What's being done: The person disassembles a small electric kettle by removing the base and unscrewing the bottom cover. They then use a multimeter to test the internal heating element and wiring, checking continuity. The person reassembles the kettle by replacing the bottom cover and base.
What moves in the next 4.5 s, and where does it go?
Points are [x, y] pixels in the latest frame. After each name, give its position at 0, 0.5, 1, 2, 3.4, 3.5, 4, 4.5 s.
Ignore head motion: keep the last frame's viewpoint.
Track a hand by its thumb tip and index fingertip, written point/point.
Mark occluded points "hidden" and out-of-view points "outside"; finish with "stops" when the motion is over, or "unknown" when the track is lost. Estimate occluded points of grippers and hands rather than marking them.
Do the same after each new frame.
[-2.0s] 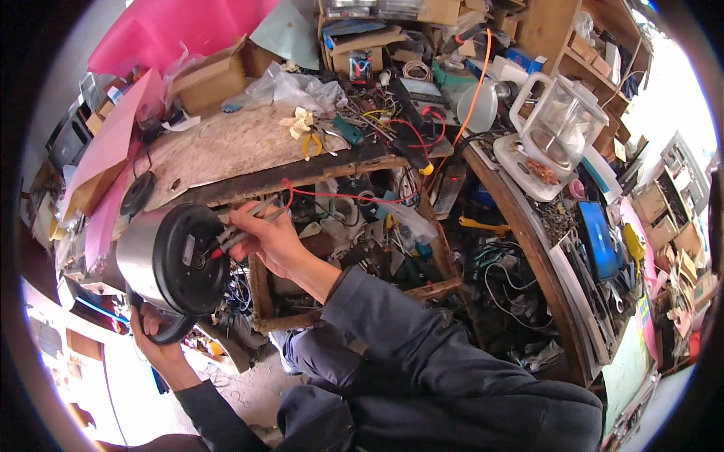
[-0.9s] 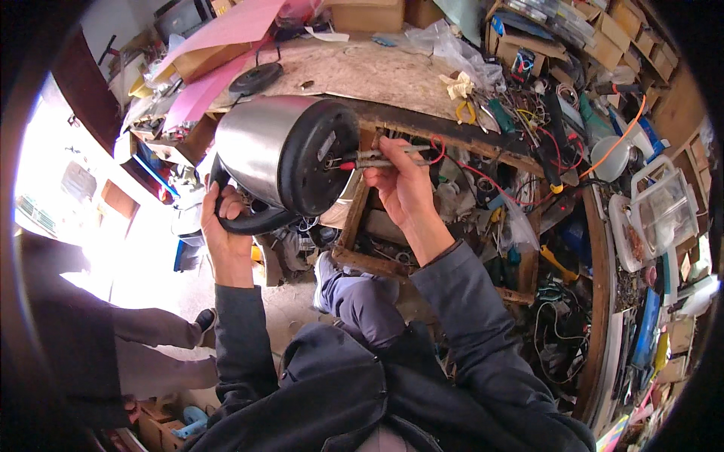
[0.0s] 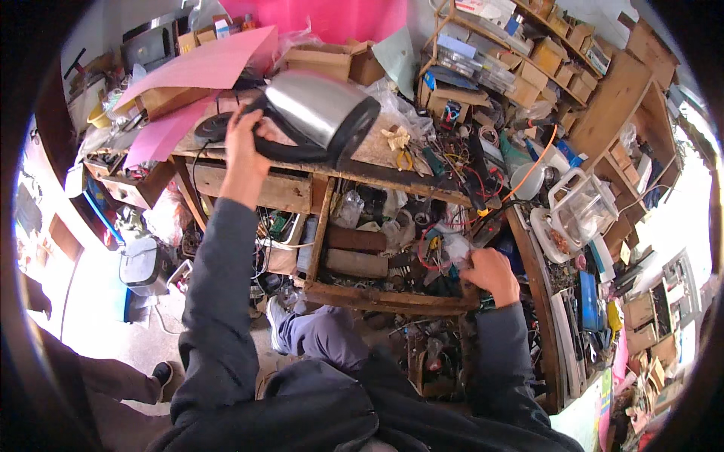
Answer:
stainless steel electric kettle: [319, 113] [331, 119] [334, 117] [328, 119] [332, 112] [350, 112] [333, 115] [334, 114]
round black kettle bottom cover: [355, 133] [349, 131] [351, 128] [336, 127] [355, 125] [371, 126] [344, 127] [344, 126]
long screwdriver with black and yellow handle: [471, 190] [471, 190] [465, 182] [427, 223] hidden hidden [412, 159] [418, 152]
red multimeter probe: [466, 269] [480, 273] [478, 282] stops
left hand: [258, 111]/[248, 104] [279, 114]/[281, 103] [330, 142]/[301, 112] [312, 131]/[293, 106] [341, 151]/[310, 108] [350, 145]/[325, 103] [325, 139]/[301, 101] [317, 137]/[293, 101]
right hand: [463, 275]/[473, 267] [478, 265]/[487, 259] [472, 202]/[473, 173] [469, 296]/[475, 276] [341, 92]/[329, 89] [343, 120]/[322, 114] [413, 177]/[418, 160] [417, 161]/[419, 147]

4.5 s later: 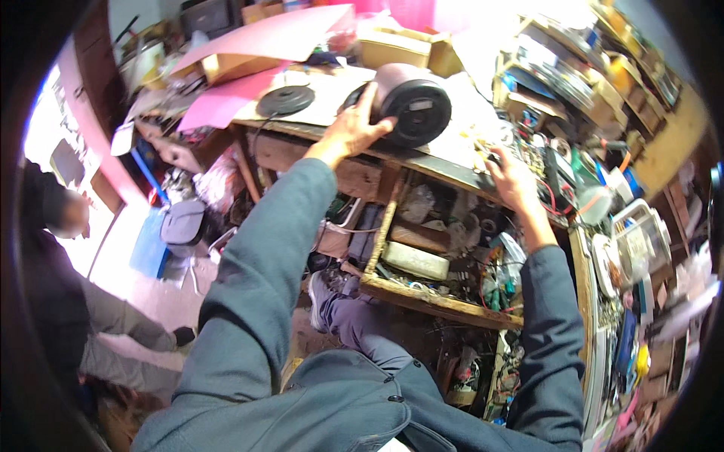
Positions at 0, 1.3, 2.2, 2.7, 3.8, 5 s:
round black kettle bottom cover: [416, 115] [409, 113] [436, 111] [411, 108] [410, 106] [417, 106]
long screwdriver with black and yellow handle: [489, 153] [456, 227] [501, 198] [495, 204] [491, 199] [507, 201]
left hand: [388, 123]/[364, 83] [405, 139]/[364, 83] [421, 143]/[369, 91] [408, 135]/[364, 83] [405, 130]/[387, 79] [413, 128]/[414, 125]
right hand: [487, 162]/[489, 147] [481, 293]/[485, 273] [549, 251]/[548, 234] [539, 265]/[558, 253] [542, 259]/[549, 244] [546, 251]/[560, 238]

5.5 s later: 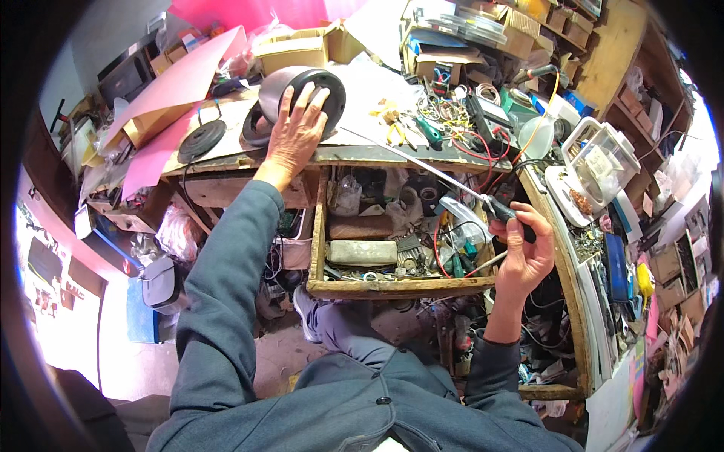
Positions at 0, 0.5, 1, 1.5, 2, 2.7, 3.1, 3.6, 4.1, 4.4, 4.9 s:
long screwdriver with black and yellow handle: [443, 176] [440, 165] [413, 160] [408, 166] [407, 164] [404, 157] [400, 163] [403, 165] [403, 160] [414, 160] [435, 166]
left hand: [321, 126]/[321, 115] [362, 134]/[356, 132] [312, 113]/[295, 76] [312, 114]/[298, 78] [310, 113]/[298, 78] [310, 113]/[299, 77] [308, 112]/[297, 76] [306, 112]/[305, 79] [307, 112]/[309, 100] [307, 110]/[305, 102] [305, 102]/[301, 94]
right hand: [512, 222]/[520, 213] [509, 223]/[519, 216] [485, 215]/[493, 206] [478, 216]/[486, 209] [477, 219]/[485, 211] [480, 217]/[490, 193] [466, 229]/[488, 197] [472, 224]/[488, 198] [472, 217]/[476, 205] [474, 217]/[478, 211] [503, 225]/[508, 217]

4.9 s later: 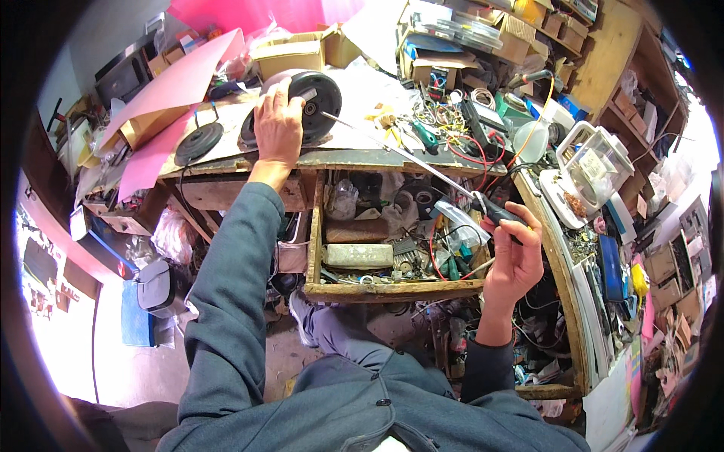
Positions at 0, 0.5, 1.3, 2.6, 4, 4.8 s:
long screwdriver with black and yellow handle: [430, 169] [433, 173] [425, 158] [415, 158] [412, 161] [412, 144]
left hand: [301, 106]/[297, 98] [300, 108]/[294, 102] [351, 134]/[347, 130] [301, 135]/[259, 114] stops
right hand: [497, 227]/[503, 219] [508, 230]/[514, 220] [491, 212]/[495, 203] [477, 214]/[482, 203] [472, 204]/[453, 189] [494, 188]/[498, 169]

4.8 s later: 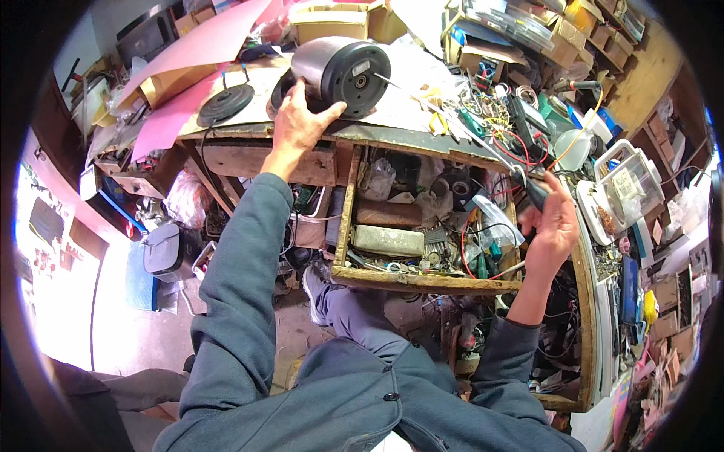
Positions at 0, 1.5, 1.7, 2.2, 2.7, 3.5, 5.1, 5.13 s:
round black kettle bottom cover: [359, 80] [362, 80] [364, 80] [365, 76] [365, 76] [364, 81] [398, 118] [400, 119]
long screwdriver with black and yellow handle: [469, 133] [485, 134] [484, 139] [493, 149] [507, 148] [467, 100] [489, 121] [489, 121]
left hand: [345, 108]/[301, 79] [345, 104]/[301, 76] [349, 103]/[304, 74] [373, 122]/[381, 98] [396, 126]/[396, 124] [336, 117]/[315, 103] stops
right hand: [546, 194]/[551, 175] [549, 186]/[555, 177] [542, 193]/[548, 185] [538, 203]/[544, 196] [551, 206]/[556, 199] [471, 115]/[477, 99] [397, 138]/[425, 126] [400, 140]/[427, 126]

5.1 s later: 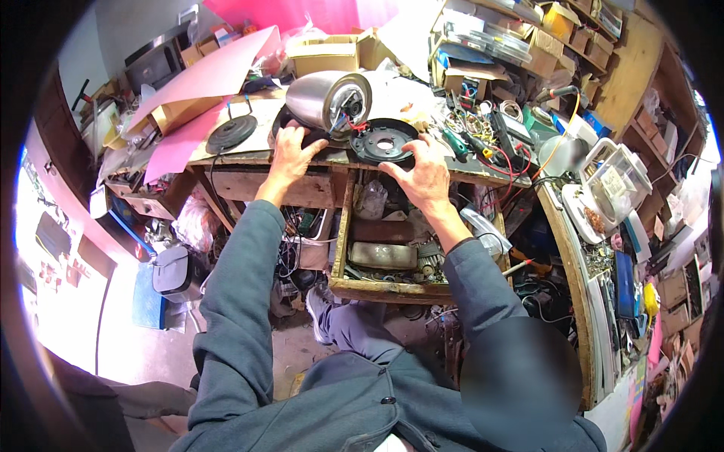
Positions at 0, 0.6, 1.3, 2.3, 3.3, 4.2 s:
red multimeter probe: [516, 268] [516, 268] [487, 256] [357, 181] [376, 137] [368, 142]
black multimeter probe: hidden [510, 246] [495, 257] [289, 174] [309, 148] [302, 151]
left hand: [324, 143]/[308, 135] [330, 223]/[334, 213] [372, 263]/[376, 256] [272, 186]/[277, 169] [321, 140]/[319, 128] [314, 142]/[315, 130]
right hand: [385, 163]/[409, 148] [511, 244]/[517, 245] [491, 255]/[504, 253] [324, 202]/[323, 205] [365, 149]/[367, 140] [357, 153]/[357, 140]

